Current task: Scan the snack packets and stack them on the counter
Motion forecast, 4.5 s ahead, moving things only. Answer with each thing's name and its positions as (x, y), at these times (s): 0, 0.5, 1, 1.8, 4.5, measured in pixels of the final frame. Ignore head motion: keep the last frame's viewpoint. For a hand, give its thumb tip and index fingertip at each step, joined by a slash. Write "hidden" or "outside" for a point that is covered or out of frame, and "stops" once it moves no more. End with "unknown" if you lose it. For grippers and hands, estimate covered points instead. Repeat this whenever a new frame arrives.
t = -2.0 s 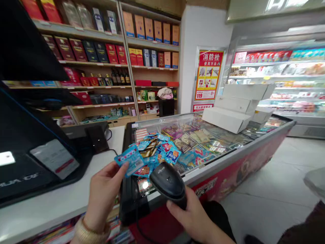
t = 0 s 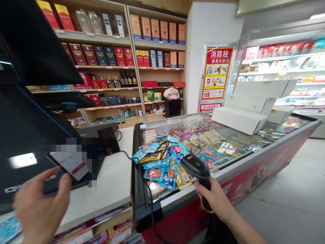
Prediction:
black handheld barcode scanner: (196, 169) (201, 173) (199, 179) (182, 191) (203, 175)
blue snack packet: (139, 156) (155, 144) (146, 146) (147, 161) hidden
right hand: (192, 181)/(198, 187) (198, 187)/(201, 195) (198, 200)/(195, 195) (184, 214)/(176, 204) (202, 191)/(202, 190)

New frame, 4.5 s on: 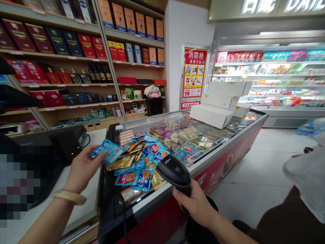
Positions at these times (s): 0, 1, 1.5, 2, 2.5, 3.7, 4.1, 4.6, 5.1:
black handheld barcode scanner: (174, 174) (165, 180) (166, 178) (169, 180) (168, 183) (174, 176) (174, 178) (164, 201) (155, 209)
blue snack packet: (107, 151) (136, 156) (134, 158) (8, 217) outside hidden hidden outside outside
blue snack packet: hidden hidden hidden hidden hidden (119, 150) (109, 143) (115, 190) (121, 193)
left hand: (110, 150)/(105, 149) (138, 154)/(133, 146) (136, 157)/(132, 150) outside outside (113, 155)/(121, 150) (108, 143)/(110, 140) (122, 180)/(129, 175) (127, 182)/(131, 178)
right hand: (171, 190)/(173, 190) (167, 201)/(163, 195) (166, 197)/(161, 189) (165, 198)/(171, 200) (162, 202)/(168, 204) (171, 190)/(172, 186) (172, 193)/(171, 185) (171, 227)/(160, 217) (168, 238)/(155, 227)

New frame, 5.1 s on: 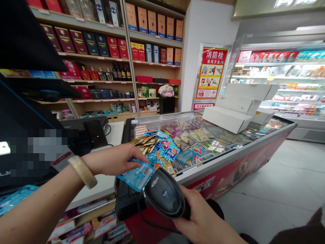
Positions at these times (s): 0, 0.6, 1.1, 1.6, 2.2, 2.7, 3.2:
black handheld barcode scanner: (166, 194) (171, 189) (178, 181) (177, 176) (177, 175) (175, 174) (170, 178)
blue snack packet: (137, 175) (129, 170) (16, 199) (40, 185) stops
left hand: (143, 167)/(146, 165) (135, 160)/(141, 160) (25, 196)/(23, 195) (28, 188)/(10, 179) (144, 136)/(136, 142) (144, 138)/(138, 141) (140, 135)/(140, 138)
right hand: (175, 220)/(165, 208) (175, 209)/(166, 201) (175, 195)/(176, 194) (173, 189)/(174, 189) (176, 189)/(172, 182) (175, 189)/(171, 184) (172, 197)/(166, 192)

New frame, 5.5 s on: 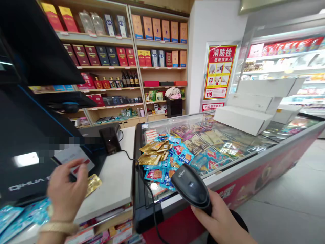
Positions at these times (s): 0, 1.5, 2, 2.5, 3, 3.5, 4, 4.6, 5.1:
black handheld barcode scanner: (191, 187) (188, 185) (164, 151) (164, 153) (164, 152) (164, 153) (173, 151) (175, 149) (175, 149)
gold snack packet: (151, 147) hidden hidden (149, 146) (149, 146) (147, 146) (101, 174) (97, 189) (95, 193)
right hand: (193, 205)/(187, 200) (195, 207)/(188, 200) (170, 166)/(166, 157) (168, 163)/(166, 159) (168, 162)/(166, 158) (168, 164)/(165, 159) (174, 162)/(172, 157) (176, 161)/(175, 157) (177, 160)/(175, 155)

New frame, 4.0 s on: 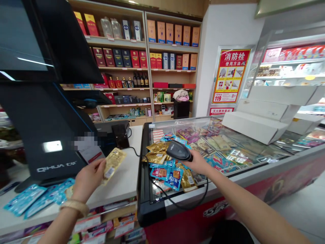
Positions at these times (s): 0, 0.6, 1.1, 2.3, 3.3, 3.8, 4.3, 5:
black handheld barcode scanner: (179, 152) (181, 150) (181, 150) (180, 160) (183, 156) stops
gold snack packet: (113, 165) (108, 179) stops
gold snack packet: (156, 158) (156, 158) (156, 158) (152, 145) hidden hidden hidden hidden
left hand: (105, 161)/(107, 163) (92, 176)/(93, 168) (153, 163)/(155, 155) (150, 149)/(156, 145) unknown
right hand: (180, 162)/(178, 158) (182, 161)/(180, 157) (182, 161)/(181, 155) (185, 172)/(181, 166) (186, 168)/(182, 163) stops

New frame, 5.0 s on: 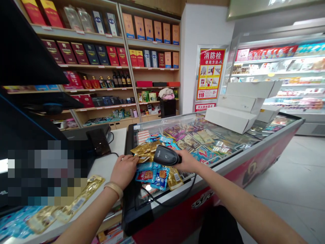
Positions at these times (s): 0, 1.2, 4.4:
black handheld barcode scanner: (167, 156) (164, 160) (174, 153)
gold snack packet: (143, 159) (139, 153) hidden
left hand: (135, 163)/(139, 162) (133, 160)/(143, 151) (155, 146)/(150, 148)

